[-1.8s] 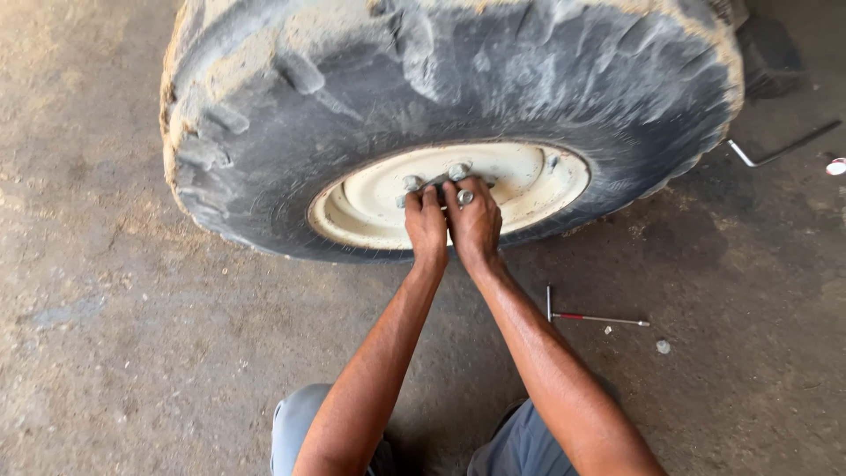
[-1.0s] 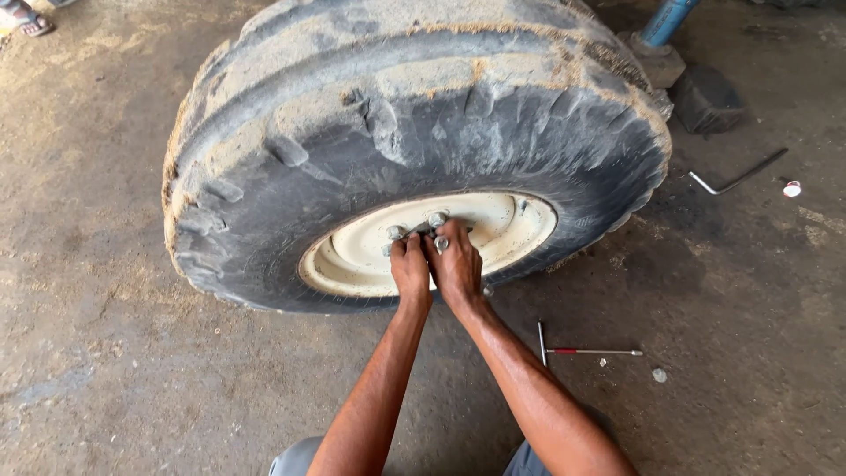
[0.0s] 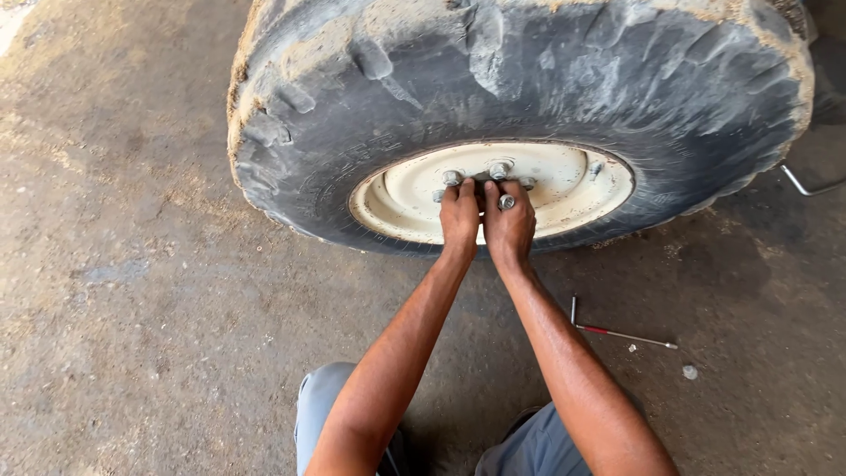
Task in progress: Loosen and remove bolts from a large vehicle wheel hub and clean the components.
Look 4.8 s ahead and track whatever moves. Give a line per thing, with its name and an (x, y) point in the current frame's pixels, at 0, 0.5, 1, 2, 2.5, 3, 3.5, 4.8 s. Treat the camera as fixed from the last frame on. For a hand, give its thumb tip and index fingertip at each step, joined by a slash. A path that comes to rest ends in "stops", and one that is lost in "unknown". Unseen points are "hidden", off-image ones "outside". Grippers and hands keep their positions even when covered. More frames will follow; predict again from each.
silver offset ring spanner: (506, 204) (499, 204) (493, 208) (490, 251) (485, 245) stops
left hand: (466, 182)/(473, 187) (467, 182)/(475, 191) (476, 183)/(483, 190) (451, 187)/(458, 198) (447, 186)/(455, 194) (457, 187)/(448, 193) (446, 188)/(454, 195) (446, 190)/(455, 202)
right hand: (489, 184)/(494, 191) (483, 190)/(498, 192) (480, 203)/(484, 195) (498, 193)/(487, 203) (496, 197)/(493, 194) (489, 194)/(489, 193) (494, 192)/(492, 194) (497, 192)/(494, 196)

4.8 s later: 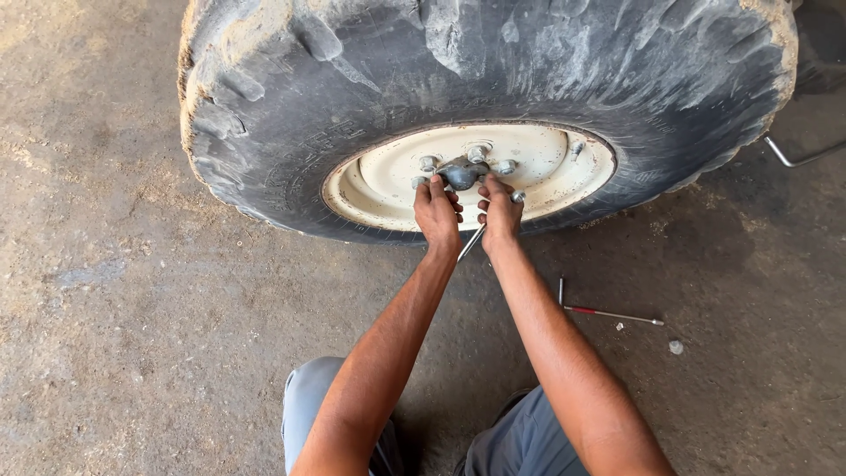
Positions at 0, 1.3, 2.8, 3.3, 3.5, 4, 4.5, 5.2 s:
left hand: (435, 177)/(446, 189) (437, 178)/(445, 190) (435, 178)/(441, 188) (437, 181)/(441, 186) (445, 173)/(446, 187) (462, 174)/(462, 194) (464, 175)/(462, 195) (460, 193)/(464, 189)

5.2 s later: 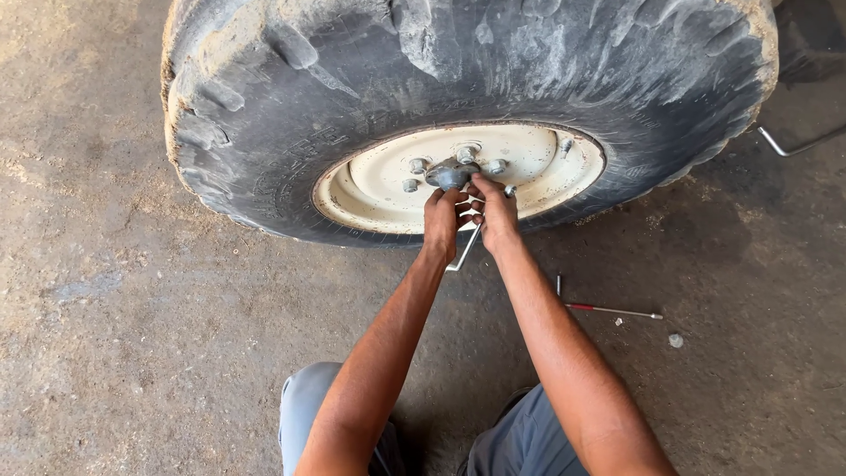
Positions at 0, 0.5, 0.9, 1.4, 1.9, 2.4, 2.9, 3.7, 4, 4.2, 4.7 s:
silver offset ring spanner: (477, 230) (479, 232) (484, 236) (478, 235) (499, 256) (481, 240) (484, 239) (471, 240) stops
left hand: (455, 192)/(460, 188) (454, 193)/(462, 191) (452, 194)/(459, 190) (452, 192)/(461, 191) (447, 191)/(463, 196) (455, 179)/(461, 192) (453, 180)/(462, 194) (437, 171)/(455, 189) (438, 173)/(454, 189) (438, 174)/(452, 191) (455, 178)/(454, 200)
right hand: (476, 178)/(475, 180) (477, 181)/(473, 183) (481, 186)/(478, 184) (479, 181)/(473, 184) (460, 196)/(465, 206) (465, 182)/(467, 190) (464, 182)/(462, 192) (480, 167)/(468, 188) (481, 168)/(470, 190) (481, 168)/(468, 190) (467, 179)/(467, 185)

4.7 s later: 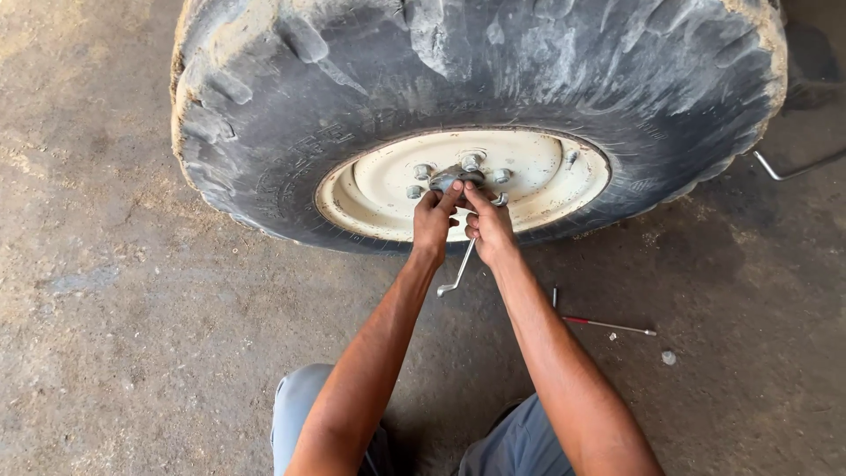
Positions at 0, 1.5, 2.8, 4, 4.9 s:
silver offset ring spanner: (471, 246) (492, 244) (505, 232) outside outside
dark metal hub cap: (457, 180) (458, 185) (452, 172) outside outside
left hand: (457, 183)/(455, 205) (465, 196)/(460, 194) (461, 184)/(457, 178) outside outside
right hand: (469, 185)/(469, 191) (484, 200)/(479, 189) (486, 194)/(480, 171) outside outside

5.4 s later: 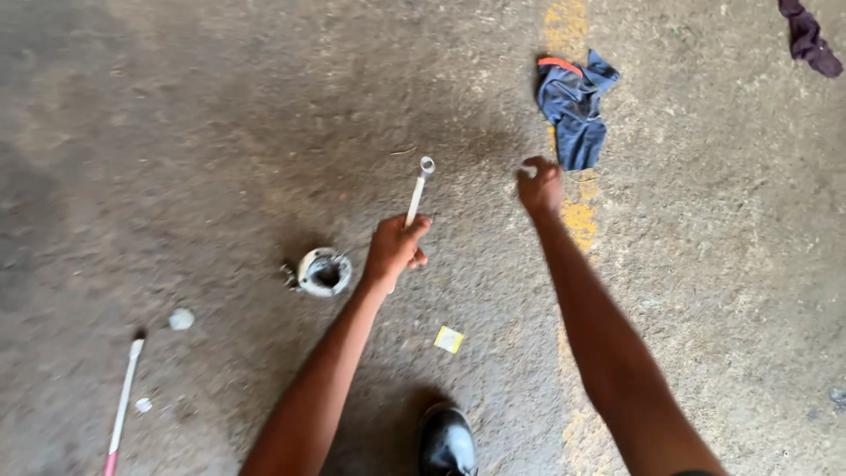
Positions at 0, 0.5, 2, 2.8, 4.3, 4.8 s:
silver offset ring spanner: (411, 218) (408, 209) outside outside outside outside
blue rag with orange trim: (574, 108) (560, 119) outside outside outside outside
left hand: (426, 222)/(429, 227) (418, 210)/(429, 208) outside outside outside outside
right hand: (517, 171)/(526, 163) (572, 134)/(577, 131) outside outside outside outside

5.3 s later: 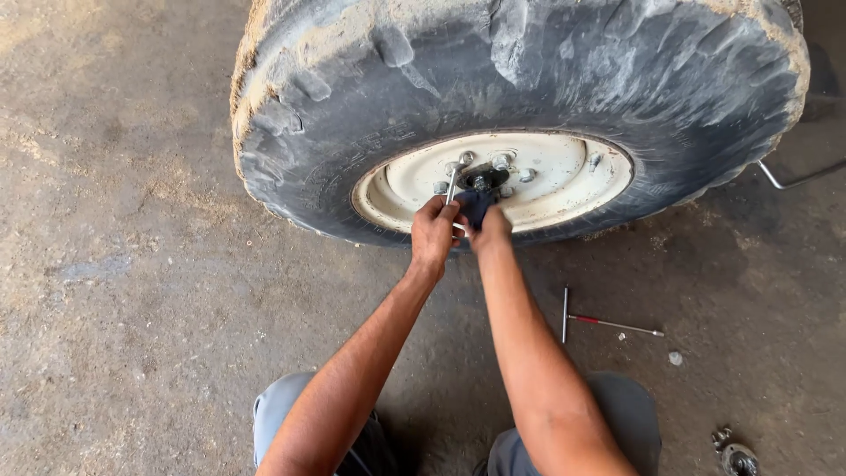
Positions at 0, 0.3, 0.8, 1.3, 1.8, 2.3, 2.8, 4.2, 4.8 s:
blue rag with orange trim: (477, 205) (485, 224) (491, 184) (496, 182) (497, 190) (504, 243) (486, 191) (480, 200) (472, 236)
left hand: (451, 205)/(461, 206) (453, 204)/(461, 205) (453, 202)/(462, 203) (452, 199)/(460, 201) (456, 197)/(461, 205) (464, 199)/(466, 202) stops
right hand: (490, 202)/(480, 199) (503, 216)/(502, 203) (483, 194)/(484, 181) (474, 206)/(470, 200) (462, 214)/(465, 211) (515, 225)/(516, 205) (487, 184)/(493, 177) (477, 196)/(481, 187) (486, 208)/(471, 204)

